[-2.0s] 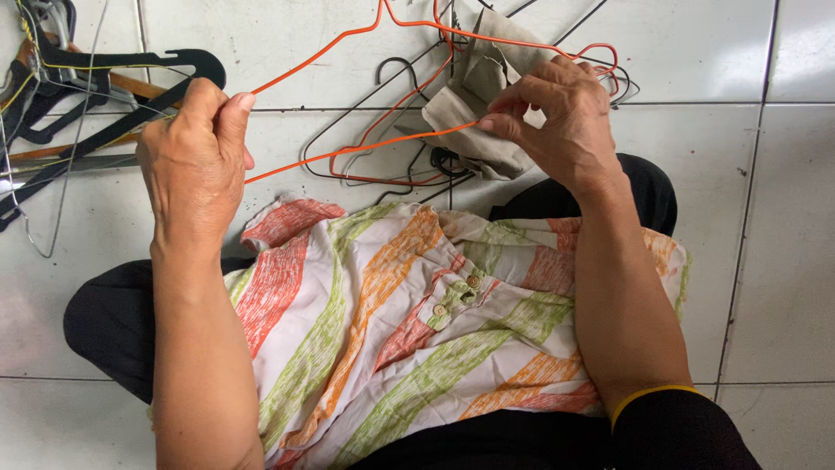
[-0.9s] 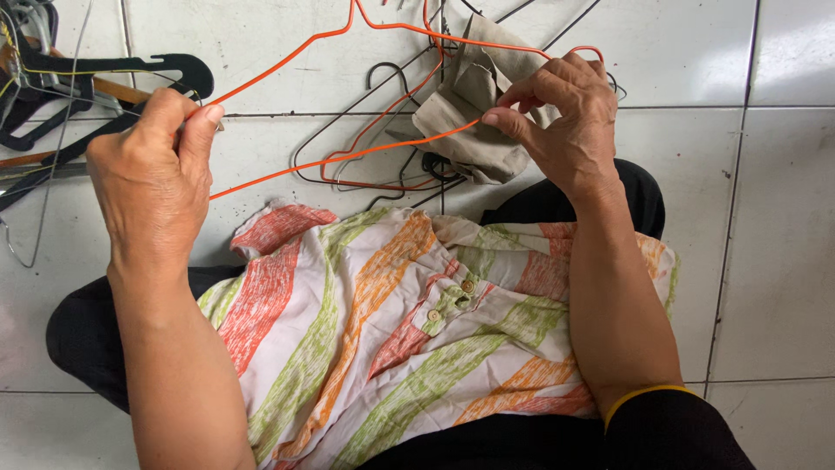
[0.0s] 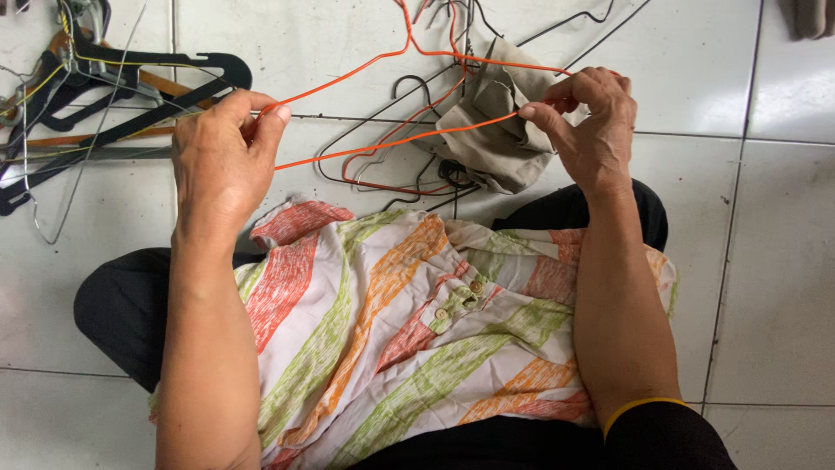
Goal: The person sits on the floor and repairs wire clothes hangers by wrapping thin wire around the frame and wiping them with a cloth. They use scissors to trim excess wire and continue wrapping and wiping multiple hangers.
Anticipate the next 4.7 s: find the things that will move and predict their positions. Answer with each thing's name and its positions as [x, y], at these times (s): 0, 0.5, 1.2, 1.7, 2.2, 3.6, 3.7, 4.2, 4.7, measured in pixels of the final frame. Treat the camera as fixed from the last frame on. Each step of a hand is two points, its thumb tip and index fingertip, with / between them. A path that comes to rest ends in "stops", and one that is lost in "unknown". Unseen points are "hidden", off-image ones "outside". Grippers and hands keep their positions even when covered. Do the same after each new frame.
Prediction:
orange wire hanger: [411, 89] [406, 113] [395, 138] [392, 134] [390, 136] [415, 64] [402, 66] [354, 75] [365, 118]
left hand: [285, 109]/[271, 110] [404, 149]/[399, 146] [433, 152]/[402, 175] [431, 147]/[404, 166] [428, 145]/[400, 166] [287, 76]/[188, 30] [222, 60]/[152, 55] [110, 57]/[131, 8] [111, 76]/[192, 5]
right hand: [515, 117]/[549, 107] [496, 125]/[523, 119] [464, 149]/[502, 146] [462, 137]/[498, 137] [458, 135]/[497, 138] [481, 128]/[517, 124] [475, 128]/[510, 126] [443, 159]/[467, 156] [391, 193]/[379, 174]

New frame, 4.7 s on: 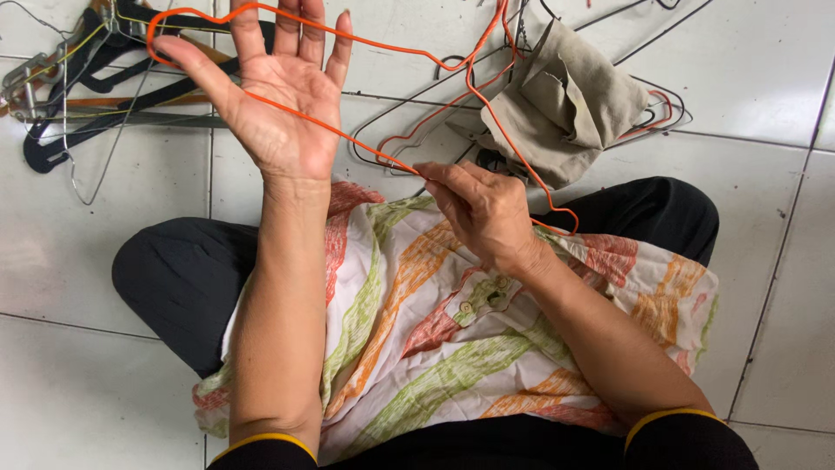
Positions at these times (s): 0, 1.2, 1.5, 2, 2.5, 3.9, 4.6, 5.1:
orange wire hanger: [411, 107] [405, 136] [392, 122] [398, 128] [390, 117] [354, 87] [398, 58] [367, 76]
left hand: [160, 50]/outside [184, 80]/[279, 71] [218, 58]/[286, 67] [240, 60]/[300, 71] [232, 45]/[296, 41] [115, 53]/[185, 13] [147, 47]/outside [183, 70]/outside
right hand: [430, 187]/[420, 167] [411, 186]/[447, 232] [410, 180]/[447, 226] [405, 190]/[443, 233] [424, 202]/[417, 176] [473, 168]/[492, 123] [549, 87]/[553, 108] [416, 180]/[426, 150]

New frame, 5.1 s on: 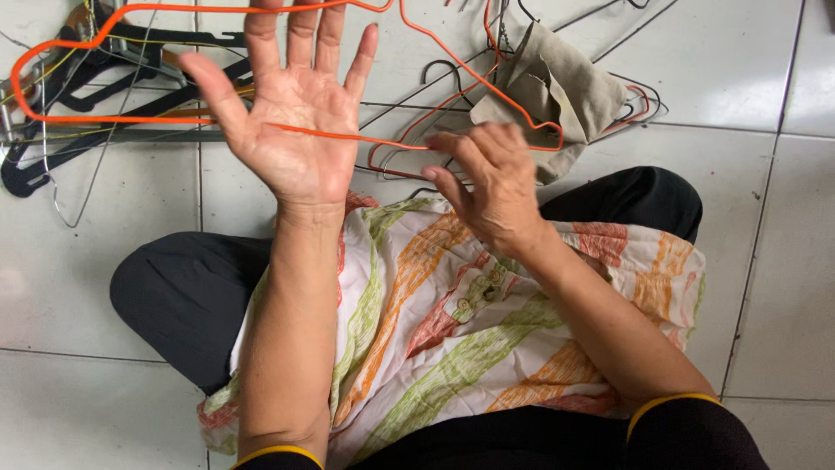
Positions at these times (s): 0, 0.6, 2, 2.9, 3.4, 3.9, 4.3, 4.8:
orange wire hanger: [372, 72] [380, 82] [384, 93] [404, 104] [369, 93] [414, 35] [414, 33] [427, 5]
left hand: [189, 72]/outside [186, 96]/[285, 2] [220, 98]/[298, 13] [322, 98]/[360, 40] [189, 71]/outside [239, 48]/[318, 72] [231, 35]/[314, 86] [290, 38]/[331, 36]
right hand: [422, 172]/[431, 142] [420, 151]/[453, 162] [439, 168]/[460, 151] [444, 155]/[454, 171] [485, 137]/[471, 150] [548, 86]/[546, 89] [548, 81]/[545, 85] [549, 80]/[543, 83]

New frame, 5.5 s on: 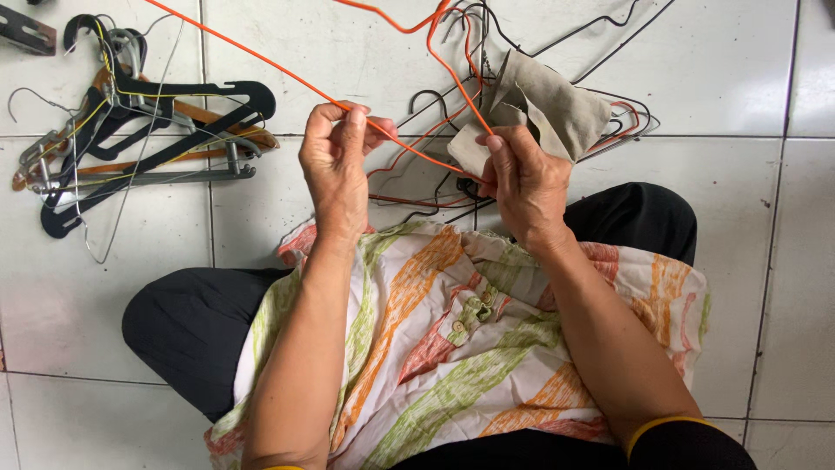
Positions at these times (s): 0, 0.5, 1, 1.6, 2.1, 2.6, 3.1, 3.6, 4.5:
orange wire hanger: [385, 63] [380, 55] [347, 87] [337, 87] [336, 105] [376, 135] [368, 84] [329, 146] [339, 130]
beige cloth: [538, 115] [538, 115] [538, 115] [538, 115] [538, 115] [538, 115] [538, 115] [538, 115] [587, 69]
left hand: [357, 108]/[362, 112] [380, 114]/[355, 69] [318, 114]/[328, 59] [288, 107]/[306, 72] [276, 97]/[298, 61] [317, 99]/[351, 64] [359, 24]/[373, 64] [339, 104]/[337, 115] [291, 70]/[307, 98]
right hand: [492, 134]/[482, 139] [462, 168]/[444, 165] [402, 205]/[423, 148] [401, 215]/[427, 154] [416, 194]/[411, 172] [416, 213]/[408, 207] [454, 159]/[450, 144] [483, 135]/[473, 155] [589, 101]/[612, 72]

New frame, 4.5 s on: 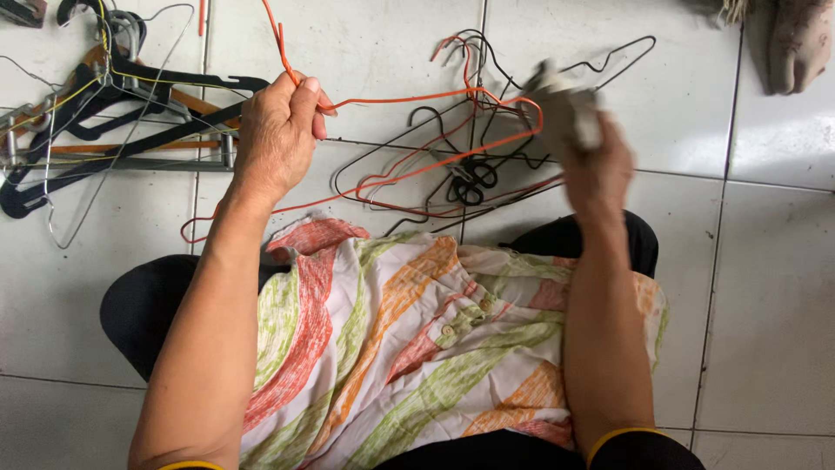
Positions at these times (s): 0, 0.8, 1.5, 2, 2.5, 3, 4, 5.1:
orange wire hanger: [350, 137] [387, 170] [408, 162] [371, 147] [356, 132] [182, 112] [139, 139] [139, 139]
orange wire hanger: [470, 154] [470, 154] [470, 154] [470, 154] [470, 154] [470, 154] [470, 154] [502, 167]
beige cloth: [568, 111] [501, 117] [470, 120] [488, 124] [474, 130] [558, 105] [699, 121] [673, 134]
left hand: [314, 78]/[322, 105] [400, 120]/[396, 129] [432, 138]/[421, 138] [402, 119]/[394, 121] [392, 109]/[378, 110] [170, 33]/[165, 40] [270, 95]/[269, 65] [394, 160]/[387, 159]
right hand: [566, 139]/[586, 117] [516, 143]/[603, 101] [428, 207]/[466, 109] [488, 167]/[488, 123] [480, 171]/[483, 147] [572, 127]/[562, 124] [713, 144]/[703, 110] [697, 142]/[683, 114]

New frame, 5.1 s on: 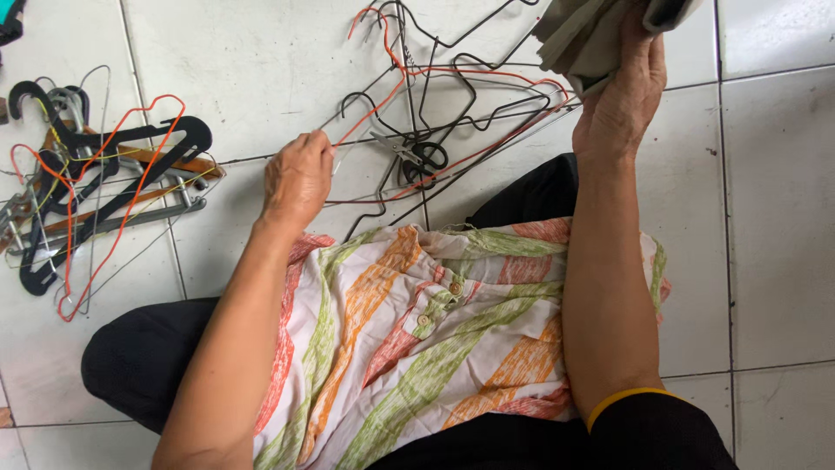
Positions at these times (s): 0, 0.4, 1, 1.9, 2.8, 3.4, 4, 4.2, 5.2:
orange wire hanger: [424, 128] [410, 121] [411, 112] [398, 130] [395, 89] [395, 104] [364, 144] [349, 152] [299, 133]
beige cloth: [603, 33] [582, 30] [572, 26] [536, 33] [614, 15] [470, 36] [433, 87] [408, 101] [495, 43]
left hand: [332, 150]/[325, 150] [357, 140]/[353, 137] [360, 120]/[349, 123] [360, 139]/[351, 148] [345, 106]/[336, 117] [354, 113]/[364, 104] [397, 134]/[376, 116] [386, 136]/[360, 126] [309, 108]/[321, 118]
right hand: [643, 32]/[628, 2] [616, 26]/[599, 0] [603, 22]/[585, 4] [560, 28]/[544, 22] [647, 21]/outside [471, 79]/[476, 41] [442, 128]/[441, 110] [417, 136]/[414, 124] [487, 71]/[495, 49]

